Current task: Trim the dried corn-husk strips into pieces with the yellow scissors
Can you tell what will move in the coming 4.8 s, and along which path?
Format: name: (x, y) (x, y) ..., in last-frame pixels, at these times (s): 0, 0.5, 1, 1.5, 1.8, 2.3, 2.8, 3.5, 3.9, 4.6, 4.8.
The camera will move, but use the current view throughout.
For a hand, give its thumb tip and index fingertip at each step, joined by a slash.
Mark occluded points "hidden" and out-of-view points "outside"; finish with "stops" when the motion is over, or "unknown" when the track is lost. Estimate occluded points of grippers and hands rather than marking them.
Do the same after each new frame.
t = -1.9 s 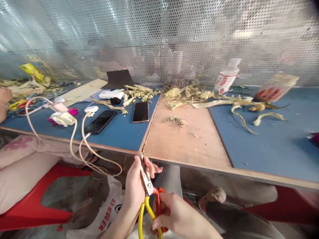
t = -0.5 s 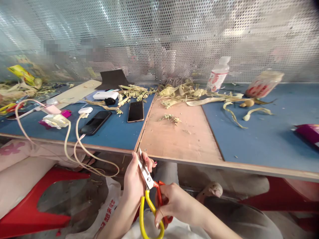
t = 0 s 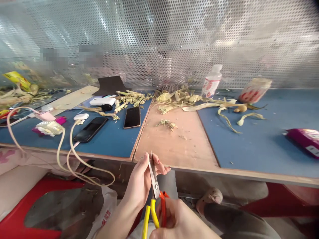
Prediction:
scissors with yellow and red handles: (156, 195) (186, 146) (215, 125) stops
long wide pale corn husk: (198, 107) (198, 107) (198, 107) (198, 107) (198, 107) (190, 108) stops
thin curved corn-husk strip: (226, 119) (226, 119) (226, 119) (226, 119) (226, 119) (223, 111) (218, 101) stops
left hand: (147, 153)/(157, 163) (149, 123)/(162, 114) (194, 127)/(193, 122) (191, 126)/(185, 127) (188, 126)/(182, 127) (187, 126)/(181, 127) (188, 127)/(181, 128) (187, 126)/(180, 128) (187, 125)/(181, 127) (185, 124)/(180, 128) (183, 123)/(180, 128)
right hand: outside/(155, 221) (190, 162)/(192, 152) (226, 132)/(220, 124) (223, 132)/(217, 123) (211, 100)/(205, 98) (198, 111)/(195, 106) (213, 108)/(215, 106) (209, 114)/(206, 114) (192, 122)/(190, 122) (187, 125)/(189, 129) (189, 125)/(189, 129)

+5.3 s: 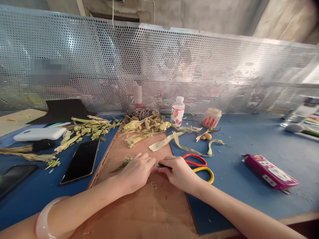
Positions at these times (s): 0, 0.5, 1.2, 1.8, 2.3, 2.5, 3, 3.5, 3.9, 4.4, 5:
scissors with yellow and red handles: (188, 167) (188, 167) (188, 167) (188, 167) (181, 167) (180, 167) (175, 153) (153, 138) (154, 139) (156, 147) (156, 149)
short green-yellow corn-husk bundle: hidden hidden hidden hidden hidden hidden hidden hidden (114, 139) (119, 147) (121, 147)
left hand: (154, 165)/(152, 172) (152, 166)/(152, 173) (154, 166)/(152, 173) (157, 169)/(154, 157) (123, 132)/(117, 142) (104, 125)/(101, 138) (81, 129)/(84, 127) (94, 138)/(97, 138) (115, 140)/(118, 138) (125, 149)/(124, 145) (125, 150)/(127, 148)
right hand: (160, 168)/(158, 173) (161, 168)/(159, 173) (163, 168)/(164, 175) (159, 165)/(157, 165) (190, 165)/(189, 159) (189, 173)/(187, 166) (188, 158)/(185, 150) (159, 143)/(159, 135) (157, 145)/(160, 137) (161, 148)/(160, 140) (161, 150)/(161, 141)

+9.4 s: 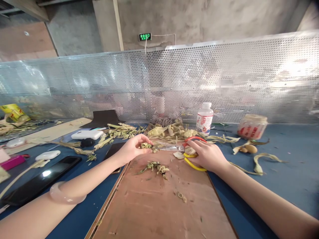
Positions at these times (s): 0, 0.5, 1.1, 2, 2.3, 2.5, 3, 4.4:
scissors with yellow and red handles: (183, 149) (182, 152) (182, 152) (182, 152) (182, 153) (182, 153) stops
short green-yellow corn-husk bundle: (148, 147) (149, 149) (149, 149) (150, 150) (150, 150) (150, 151) (150, 151) (150, 153)
left hand: (152, 150)/(151, 144) (154, 155)/(152, 145) (154, 156)/(152, 143) (154, 156)/(154, 140) (155, 157)/(155, 141) (155, 157)/(155, 141) (154, 158)/(155, 142) (155, 159)/(157, 143)
right hand: (188, 154)/(188, 144) (186, 157)/(187, 146) (185, 156)/(186, 146) (186, 156)/(186, 146) (186, 156)/(186, 148) (186, 156)/(186, 148) (187, 158)/(186, 149) (186, 158)/(186, 151)

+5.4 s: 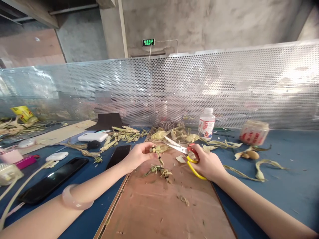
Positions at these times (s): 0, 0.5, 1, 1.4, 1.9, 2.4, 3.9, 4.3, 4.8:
scissors with yellow and red handles: (186, 151) (188, 151) (181, 159) (180, 159) (181, 160) (181, 160) (182, 158) stops
short green-yellow corn-husk bundle: (157, 151) (157, 150) (156, 152) (156, 153) (155, 154) (155, 155) (156, 155) (155, 159) (154, 161)
left hand: (160, 156)/(159, 150) (159, 154)/(160, 151) (161, 159)/(163, 153) (161, 161)/(164, 155) (162, 162)/(164, 156) (162, 163)/(164, 156) (161, 160)/(161, 156) (161, 158)/(163, 158) (157, 158)/(160, 158)
right hand: (187, 158)/(190, 151) (187, 157)/(190, 151) (186, 166)/(183, 157) (185, 167)/(182, 158) (184, 167)/(182, 159) (186, 167)/(183, 159) (187, 162)/(185, 154) (185, 162)/(185, 154) (184, 162)/(187, 158)

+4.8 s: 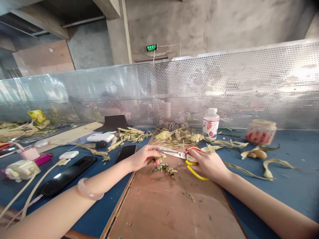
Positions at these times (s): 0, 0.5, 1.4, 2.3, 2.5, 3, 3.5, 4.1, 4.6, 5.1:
scissors with yellow and red handles: (185, 156) (186, 158) (185, 159) (193, 149) (189, 155) (185, 160) (184, 159) (186, 159) (189, 153) (195, 146)
short green-yellow corn-husk bundle: (159, 158) (155, 158) (159, 162) (161, 159) (161, 159) (160, 160) (161, 160) (163, 161) (164, 158) (162, 151)
left hand: (162, 155)/(165, 155) (160, 154)/(164, 155) (162, 158)/(169, 159) (163, 158)/(167, 162) (163, 157)/(164, 157) (164, 158)/(166, 159) (165, 158)/(168, 158) (166, 155)/(169, 156) (165, 156)/(169, 157) (164, 150)/(163, 150)
right hand: (189, 161)/(192, 157) (190, 163)/(190, 154) (187, 163)/(191, 155) (190, 156)/(195, 148) (189, 161)/(191, 151) (186, 163)/(188, 156) (187, 163)/(188, 156) (189, 162)/(191, 157) (189, 157)/(192, 152) (191, 152)/(198, 154)

